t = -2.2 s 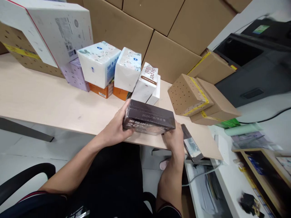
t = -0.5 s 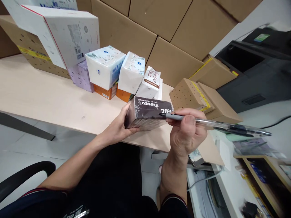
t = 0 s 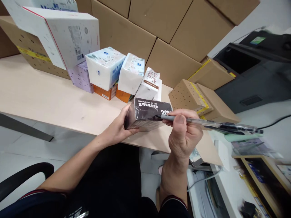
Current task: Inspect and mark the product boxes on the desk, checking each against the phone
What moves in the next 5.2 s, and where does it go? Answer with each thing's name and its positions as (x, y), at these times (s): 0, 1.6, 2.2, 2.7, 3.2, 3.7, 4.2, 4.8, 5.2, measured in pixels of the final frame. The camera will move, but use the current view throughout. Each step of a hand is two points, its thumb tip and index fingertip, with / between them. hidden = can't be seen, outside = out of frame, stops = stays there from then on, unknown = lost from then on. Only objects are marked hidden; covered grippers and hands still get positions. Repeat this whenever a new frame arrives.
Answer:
dark brown oat crisp box: (148, 114) (150, 116) (149, 116) (147, 115) (142, 116) (140, 116) (148, 115) (150, 116) (165, 118)
black and clear pen: (208, 124) (158, 127) stops
smartphone in clear case: (196, 157) (186, 141) (202, 158) (172, 161) (166, 147) (164, 143) (191, 151) (186, 137) (187, 138)
right hand: (178, 114)/(169, 114) (179, 143)/(187, 135) (212, 160)/(192, 141) (195, 154)/(161, 149) (187, 139)/(157, 131) (180, 134)/(154, 120) (209, 150)/(189, 133) (183, 140)/(191, 131) (181, 138)/(189, 128)

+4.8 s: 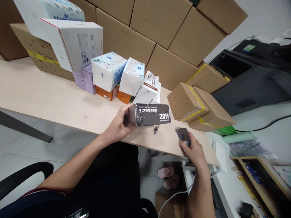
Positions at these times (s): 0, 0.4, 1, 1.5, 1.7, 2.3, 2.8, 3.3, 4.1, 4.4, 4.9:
dark brown oat crisp box: (149, 115) (163, 117) (186, 121) (176, 99) stops
smartphone in clear case: (184, 138) (184, 138) (189, 140) (194, 143) stops
white power bank box: (157, 94) (157, 94) (157, 94) (157, 94) (157, 94) (157, 94) (180, 100) (151, 118) (154, 115) (157, 115) (150, 114)
right hand: (181, 140)/(188, 132) (179, 138)/(186, 129) (180, 138)/(196, 129) (173, 106)/(183, 104) (171, 105)/(184, 101) (150, 103)/(153, 95) (181, 114)/(185, 110) (163, 128)/(166, 121) (165, 122)/(166, 116) (166, 123)/(169, 116) (174, 127)/(175, 119)

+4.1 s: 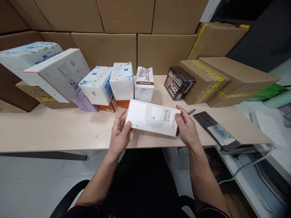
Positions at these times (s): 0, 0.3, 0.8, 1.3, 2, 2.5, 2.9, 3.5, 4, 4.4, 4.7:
black and clear pen: (191, 112) (191, 112) (191, 112) (183, 118) (187, 118) (208, 124) (233, 111) (205, 98) (204, 100) (213, 117) (181, 123)
left hand: (130, 120)/(126, 110) (134, 123)/(128, 109) (134, 126)/(125, 110) (133, 130)/(136, 123) (134, 122)/(132, 121) (139, 127)/(126, 108) (139, 129)/(133, 113) (138, 128)/(133, 112) (138, 128)/(134, 113) (137, 127)/(132, 112) (136, 126)/(131, 113)
right hand: (176, 115)/(175, 107) (177, 116)/(178, 106) (188, 116)/(186, 107) (186, 118)/(183, 116) (182, 116)/(180, 112) (206, 118)/(202, 113) (216, 106)/(217, 107) (184, 98)/(177, 108) (183, 98)/(176, 108) (198, 110)/(194, 105) (187, 123)/(178, 115)

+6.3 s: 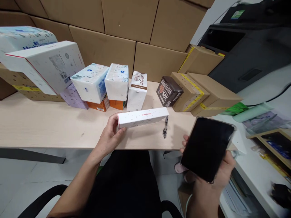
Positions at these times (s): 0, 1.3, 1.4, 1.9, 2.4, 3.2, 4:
smartphone in clear case: hidden (156, 134) (156, 135) (176, 136) (188, 129) (193, 137) (193, 137)
white power bank box: (143, 117) (133, 120) (133, 120) (141, 118) (144, 118) (165, 114) (160, 94)

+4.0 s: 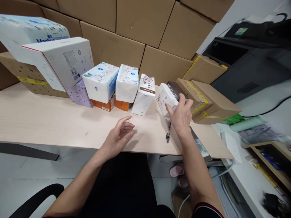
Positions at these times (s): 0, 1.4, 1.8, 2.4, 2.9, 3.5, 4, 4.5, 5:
black and clear pen: (169, 131) (169, 131) (169, 131) (169, 131) (169, 131) (169, 131) (169, 131) (169, 131) (170, 122)
white Super Meal box: (144, 94) (148, 126) (147, 127) (150, 131) (157, 126) (159, 131) (151, 129) (150, 127) (148, 126)
left hand: (132, 132)/(131, 118) (130, 127)/(130, 114) (131, 127)/(127, 113) (111, 126)/(122, 117) (121, 135)/(129, 121) (132, 138)/(133, 119) (132, 129)/(133, 117) (127, 128)/(130, 114) (139, 144)/(142, 127)
right hand: (166, 104)/(177, 94) (170, 117)/(165, 114) (177, 135)/(171, 129) (165, 151)/(176, 137) (169, 142)/(175, 132) (174, 143)/(173, 129) (175, 132)/(169, 125) (180, 129)/(171, 125) (173, 129)/(169, 125)

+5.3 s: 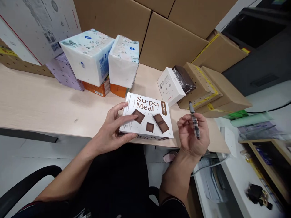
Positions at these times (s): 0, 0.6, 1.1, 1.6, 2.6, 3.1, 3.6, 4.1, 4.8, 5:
black and clear pen: (194, 120) (182, 111) (182, 110) (182, 110) (174, 116) (174, 116) (174, 116) hidden hidden hidden
smartphone in clear case: (199, 140) (199, 140) (199, 140) (199, 140) (185, 123) (191, 132) (183, 134) (167, 137) stops
right hand: (190, 122)/(192, 117) (171, 104)/(171, 107) (169, 104)/(165, 110) (169, 104)/(165, 110) (179, 124)/(182, 115) (186, 135)/(194, 127) unknown

